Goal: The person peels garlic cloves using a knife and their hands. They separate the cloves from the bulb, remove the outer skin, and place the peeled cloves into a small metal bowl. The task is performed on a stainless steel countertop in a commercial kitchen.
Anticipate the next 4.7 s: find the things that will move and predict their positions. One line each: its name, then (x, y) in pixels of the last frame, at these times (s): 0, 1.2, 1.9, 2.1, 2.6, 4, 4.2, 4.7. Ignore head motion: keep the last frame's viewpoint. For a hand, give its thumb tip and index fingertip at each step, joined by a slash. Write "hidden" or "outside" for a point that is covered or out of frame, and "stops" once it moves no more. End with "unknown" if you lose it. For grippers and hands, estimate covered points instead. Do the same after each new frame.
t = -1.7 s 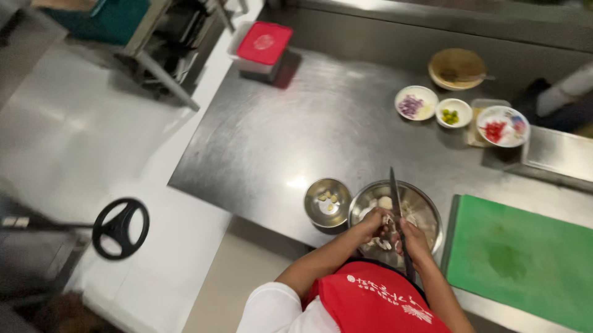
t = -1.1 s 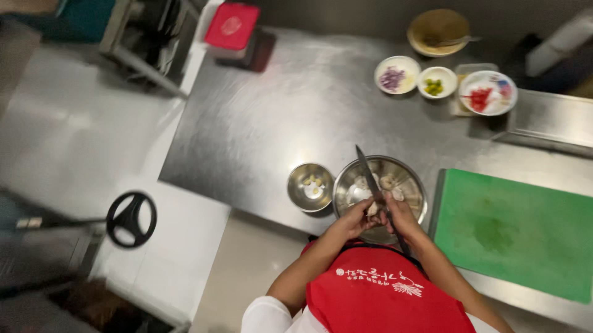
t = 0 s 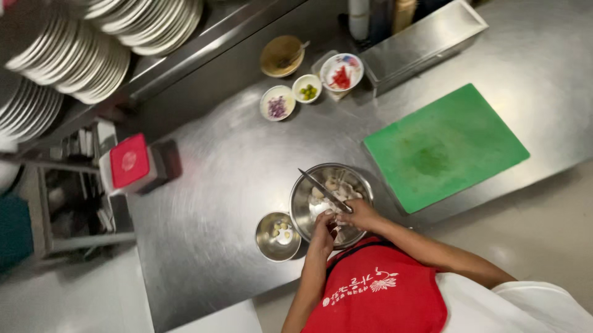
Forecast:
black-handled kitchen knife: (335, 200) (344, 178) (332, 188) (339, 187) (339, 185) (356, 197) (334, 182) (326, 187)
handful of garlic cloves: (332, 218) (317, 192) (332, 212) (334, 213) (342, 209) (355, 217) (343, 204) (323, 202)
left hand: (331, 214)/(330, 210) (310, 185)/(313, 186) (332, 207)/(332, 205) (334, 205)/(334, 204) (334, 200)/(345, 199) (323, 193)/(324, 191) (334, 200)/(332, 197) (327, 197)/(326, 193)
right hand: (338, 215)/(340, 215) (350, 201)/(351, 201) (332, 203)/(335, 205) (338, 201)/(339, 203) (337, 197)/(338, 196) (356, 208)/(353, 205) (343, 197)/(346, 202) (330, 181)/(334, 197)

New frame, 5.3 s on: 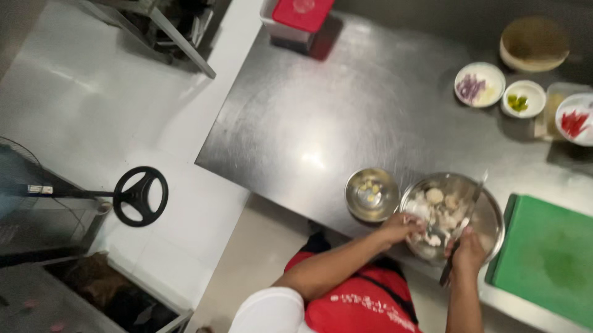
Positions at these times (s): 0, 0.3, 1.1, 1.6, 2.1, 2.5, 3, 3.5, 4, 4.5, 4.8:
black-handled kitchen knife: (464, 225) (468, 202) (428, 195) (413, 197) (456, 200) (445, 200) (392, 187) (320, 176) (204, 161) (154, 129) (110, 92)
handful of garlic cloves: (413, 225) (429, 218) (392, 219) (381, 203) (430, 224) (410, 223) (368, 206) (302, 198) (219, 178) (164, 151) (124, 115)
left hand: (427, 230)/(427, 228) (438, 212)/(441, 213) (400, 216)/(398, 211) (391, 202)/(390, 197) (437, 217)/(444, 214) (410, 212)/(419, 207) (374, 199)/(378, 201) (308, 183)/(309, 178) (216, 169)/(215, 162) (163, 139)/(168, 135) (124, 105)/(127, 101)
right hand: (468, 230)/(457, 235) (457, 207)/(452, 209) (437, 200)/(425, 214) (401, 201)/(402, 191) (446, 214)/(443, 203) (433, 213)/(432, 201) (377, 199)/(379, 197) (325, 181)/(318, 177) (206, 168)/(209, 159) (156, 135)/(160, 132) (116, 101)/(123, 95)

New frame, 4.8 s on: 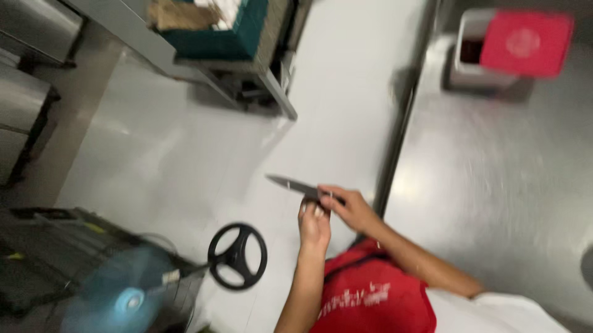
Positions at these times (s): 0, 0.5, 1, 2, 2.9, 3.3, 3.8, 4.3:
black-handled kitchen knife: (310, 191) (326, 134) (308, 73) outside outside outside (345, 27) (327, 166)
handful of garlic cloves: (316, 211) (327, 158) (311, 96) outside outside outside (354, 46) (340, 163)
left hand: (313, 199)/(315, 193) (328, 145)/(329, 141) (318, 90)/(319, 86) outside outside outside (346, 58)/(355, 63) (328, 176)/(330, 181)
right hand: (325, 203)/(321, 191) (333, 143)/(335, 132) (311, 83)/(319, 70) outside outside outside (331, 24)/(345, 44) (311, 159)/(320, 178)

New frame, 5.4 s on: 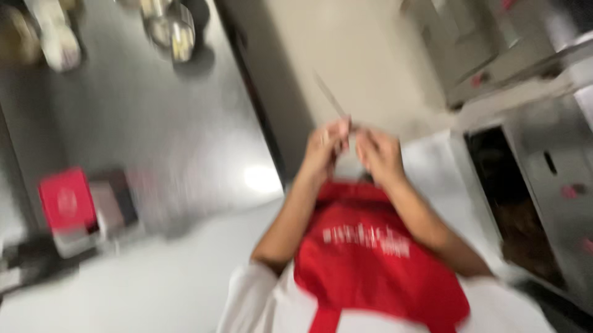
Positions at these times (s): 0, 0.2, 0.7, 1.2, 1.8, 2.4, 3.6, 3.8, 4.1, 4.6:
black-handled kitchen knife: (341, 114) (327, 110) (256, 3) outside (165, 42) outside outside outside outside outside
handful of garlic cloves: (330, 137) (323, 129) (260, 35) (183, 43) (186, 53) (167, 9) outside outside outside outside
left hand: (344, 124)/(349, 117) (331, 114)/(333, 107) (262, 32)/(266, 27) (175, 35)/(176, 36) (176, 54)/(177, 60) (161, 6)/(159, 9) outside outside outside outside
right hand: (358, 134)/(355, 149) (344, 118)/(335, 115) (268, 8)/(265, 14) outside/(195, 10) (174, 31)/(188, 39) outside outside outside outside outside

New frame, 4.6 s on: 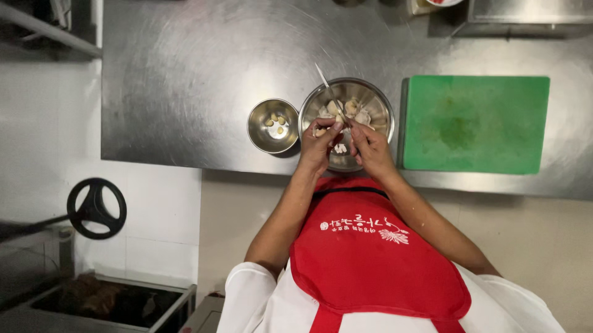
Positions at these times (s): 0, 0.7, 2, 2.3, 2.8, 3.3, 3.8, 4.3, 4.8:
black-handled kitchen knife: (340, 110) (333, 107) (343, 110) (337, 118) (334, 128) (335, 123) (337, 123) (348, 122) (346, 122)
right hand: (355, 127)/(345, 118) (346, 127)/(338, 118) (354, 129)/(345, 122) (346, 136)/(342, 120) (343, 141)/(345, 119) (345, 139)/(345, 121) (348, 138)/(349, 117) (354, 132)/(350, 121) (353, 131)/(347, 120)

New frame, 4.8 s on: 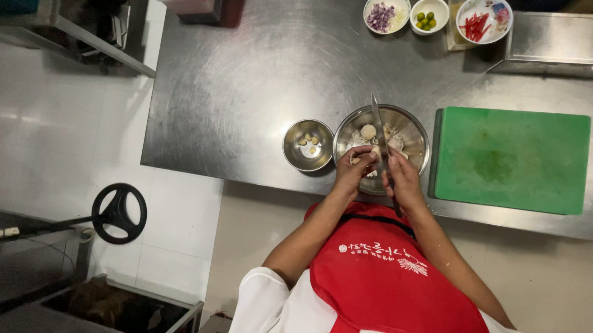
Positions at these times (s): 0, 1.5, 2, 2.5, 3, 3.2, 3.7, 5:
black-handled kitchen knife: (384, 151) (414, 160) (411, 142) (410, 138) (402, 130) (398, 137) (414, 139) (395, 153)
handful of garlic cloves: (369, 154) (393, 167) (388, 151) (386, 146) (378, 147) (372, 152) (361, 158) (377, 159)
left hand: (372, 157)/(372, 150) (398, 166)/(401, 157) (390, 155)/(394, 145) (384, 148)/(390, 140) (392, 148)/(389, 133) (391, 151)/(388, 139) (378, 150)/(377, 141) (377, 158)/(381, 152)
right hand: (391, 160)/(384, 149) (425, 169)/(410, 174) (426, 159)/(408, 172) (427, 145)/(404, 151) (414, 147)/(399, 157) (410, 152)/(394, 160) (421, 148)/(408, 160) (403, 163)/(393, 158)

